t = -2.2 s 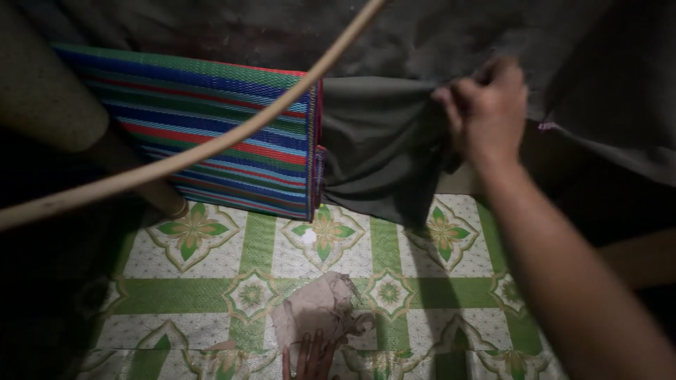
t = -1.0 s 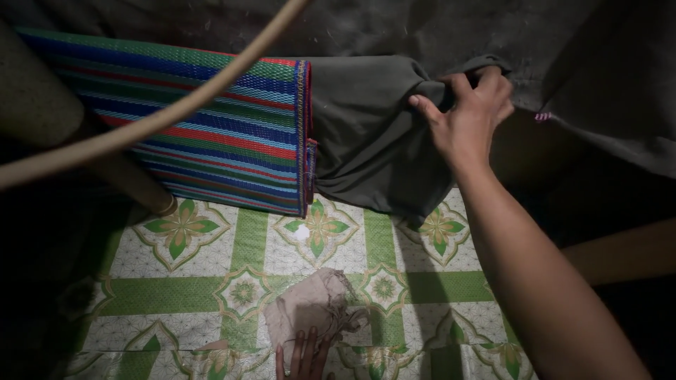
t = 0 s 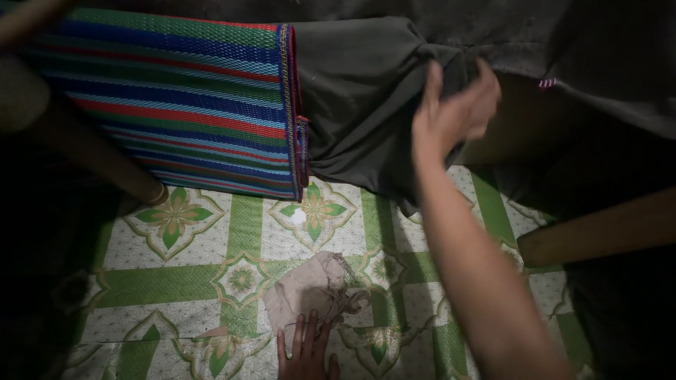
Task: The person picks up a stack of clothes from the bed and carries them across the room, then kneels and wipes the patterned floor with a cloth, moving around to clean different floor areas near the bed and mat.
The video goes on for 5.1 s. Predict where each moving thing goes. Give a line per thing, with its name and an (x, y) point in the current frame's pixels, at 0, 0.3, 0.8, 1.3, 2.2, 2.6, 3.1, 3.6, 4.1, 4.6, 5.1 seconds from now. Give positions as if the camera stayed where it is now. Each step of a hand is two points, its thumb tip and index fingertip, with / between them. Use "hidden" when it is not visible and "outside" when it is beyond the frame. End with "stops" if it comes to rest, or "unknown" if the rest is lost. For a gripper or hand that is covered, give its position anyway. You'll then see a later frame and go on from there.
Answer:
pale pinkish cleaning rag: (312, 290) (310, 292) (309, 294) (308, 294) (320, 280) (322, 271) stops
dark gray fabric: (372, 108) (372, 101) (368, 103) (367, 106) (372, 110) (367, 123) (369, 124) (367, 116) (362, 118) stops
left hand: (335, 350)/(327, 315) (335, 353)/(327, 318) (338, 350)/(326, 318) (334, 352)/(325, 320) (332, 307)/(323, 277) (334, 275)/(327, 240) stops
right hand: (430, 74)/(477, 72) (376, 146)/(418, 140) (383, 134)/(421, 133) (424, 124)/(434, 130) (404, 107)/(422, 90) (427, 107)/(450, 97) (438, 73)/(462, 53) (446, 115)/(453, 105) (380, 138)/(412, 138) (397, 154)/(414, 144) (411, 150)/(404, 147)

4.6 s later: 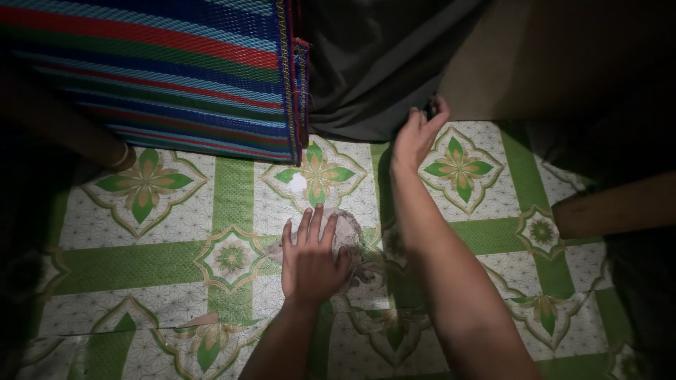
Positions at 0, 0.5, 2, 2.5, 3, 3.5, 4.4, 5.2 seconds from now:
pale pinkish cleaning rag: (325, 247) (326, 248) (324, 250) (326, 250) (324, 249) (323, 249) (321, 237) (413, 194)
dark gray fabric: (375, 65) (375, 70) (370, 77) (370, 76) (371, 71) (371, 68) (366, 106) (366, 106)
left hand: (341, 251)/(330, 214) (344, 251)/(331, 215) (341, 256)/(331, 215) (340, 254)/(330, 216) (341, 255)/(330, 215) (339, 254)/(329, 214) (333, 241)/(324, 210) (274, 266)/(249, 231)
right hand: (413, 109)/(433, 98) (429, 105)/(420, 102) (421, 113)/(420, 110) (420, 109)/(419, 110) (419, 106)/(421, 98) (390, 129)/(412, 122) (334, 246)/(340, 211) (388, 192)/(410, 165)

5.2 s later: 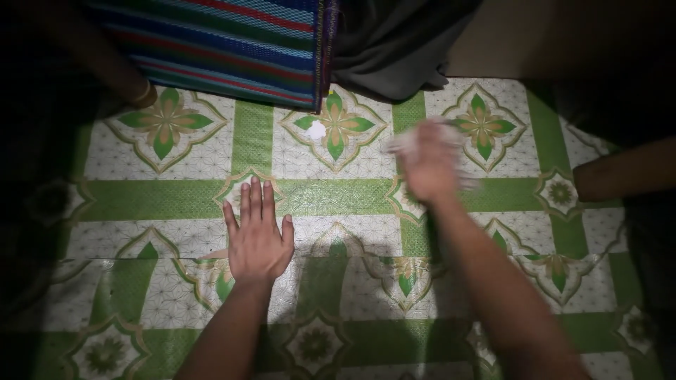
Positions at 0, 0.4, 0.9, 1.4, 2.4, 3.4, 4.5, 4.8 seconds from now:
pale pinkish cleaning rag: (431, 154) (439, 212) (470, 154) (528, 132) (334, 168) (212, 140) (123, 161) (161, 180)
left hand: (289, 216)/(265, 181) (307, 215)/(301, 178) (361, 233)/(346, 194) (363, 238)/(346, 197) (275, 199)/(257, 164) (277, 227)/(252, 200) (163, 166)/(135, 139) (191, 183)/(168, 152)
right hand: (405, 151)/(429, 125) (404, 214)/(422, 186) (444, 153)/(455, 127) (498, 108)/(519, 101) (305, 183)/(319, 151) (179, 172)/(177, 136) (306, 168)/(323, 134) (304, 170)/(322, 136)

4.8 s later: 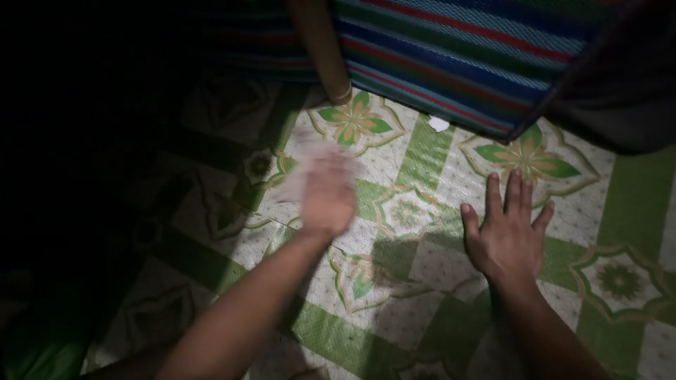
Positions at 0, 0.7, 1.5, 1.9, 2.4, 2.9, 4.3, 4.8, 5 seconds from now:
pale pinkish cleaning rag: (321, 172) (343, 148) (272, 106) (270, 104) (276, 115) (283, 126) (371, 345) (233, 219) (248, 239)
left hand: (344, 182)/(334, 149) (369, 167)/(358, 135) (291, 118)/(278, 93) (287, 117)/(278, 90) (258, 107)/(245, 83) (299, 135)/(287, 107) outside/(366, 341) (254, 222)/(243, 226) (269, 246)/(249, 231)
right hand: (464, 205)/(497, 172) (374, 182)/(373, 153) (298, 138)/(301, 117) (297, 134)/(304, 118) (294, 139)/(301, 117) (318, 168)/(321, 136) (494, 300)/(511, 262) stops

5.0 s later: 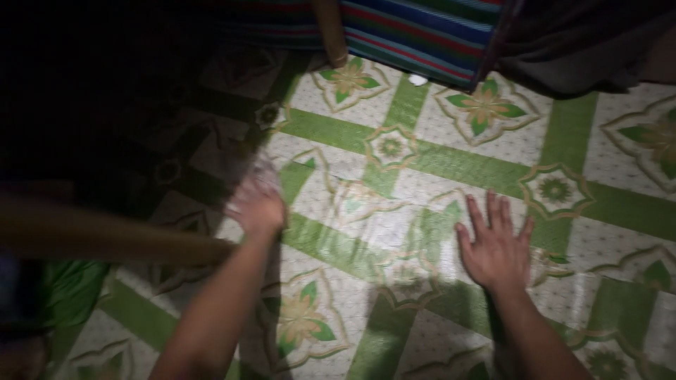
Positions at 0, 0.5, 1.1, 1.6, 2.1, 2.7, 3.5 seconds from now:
pale pinkish cleaning rag: (251, 185) (294, 207) (375, 225) (450, 256) outside (668, 323) outside
left hand: (270, 190)/(252, 180) (313, 233)/(295, 200) (381, 244)/(382, 215) (354, 259)/(349, 224) (399, 279)/(395, 240) (405, 290)/(398, 248) (527, 353)/(532, 299)
right hand: (459, 226)/(472, 196) (414, 245)/(424, 214) (418, 290)/(445, 262) (430, 277)/(441, 258) outside/(496, 356) (664, 320)/(673, 311) (668, 180)/outside

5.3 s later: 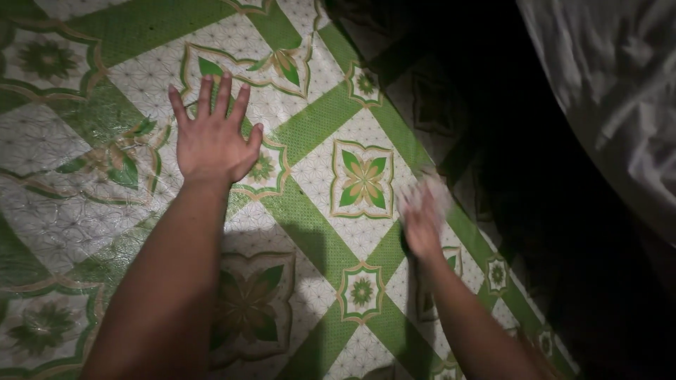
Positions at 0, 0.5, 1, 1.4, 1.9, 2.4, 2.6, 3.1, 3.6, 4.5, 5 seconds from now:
pale pinkish cleaning rag: (425, 198) (308, 138) (384, 147) (312, 124) (407, 170) (295, 47) (357, 60) (413, 98) (340, 23) (379, 151) (449, 245)
left hand: (258, 126)/(245, 83) (256, 125)/(244, 84) (254, 126)/(244, 84) (273, 135)/(243, 85) (284, 127)/(279, 83) (324, 154)/(304, 118) (328, 150)/(308, 110) (337, 119)/(329, 82) (341, 123)/(330, 83) (353, 157)/(356, 128) (370, 194)/(366, 160)
right hand: (405, 204)/(421, 181) (275, 157)/(280, 120) (361, 148)/(364, 130) (286, 150)/(289, 122) (383, 164)/(403, 150) (284, 89)/(285, 56) (339, 60)/(346, 65) (395, 92)/(401, 88) (323, 38)/(323, 23) (360, 180)/(367, 154) (428, 236)/(444, 230)

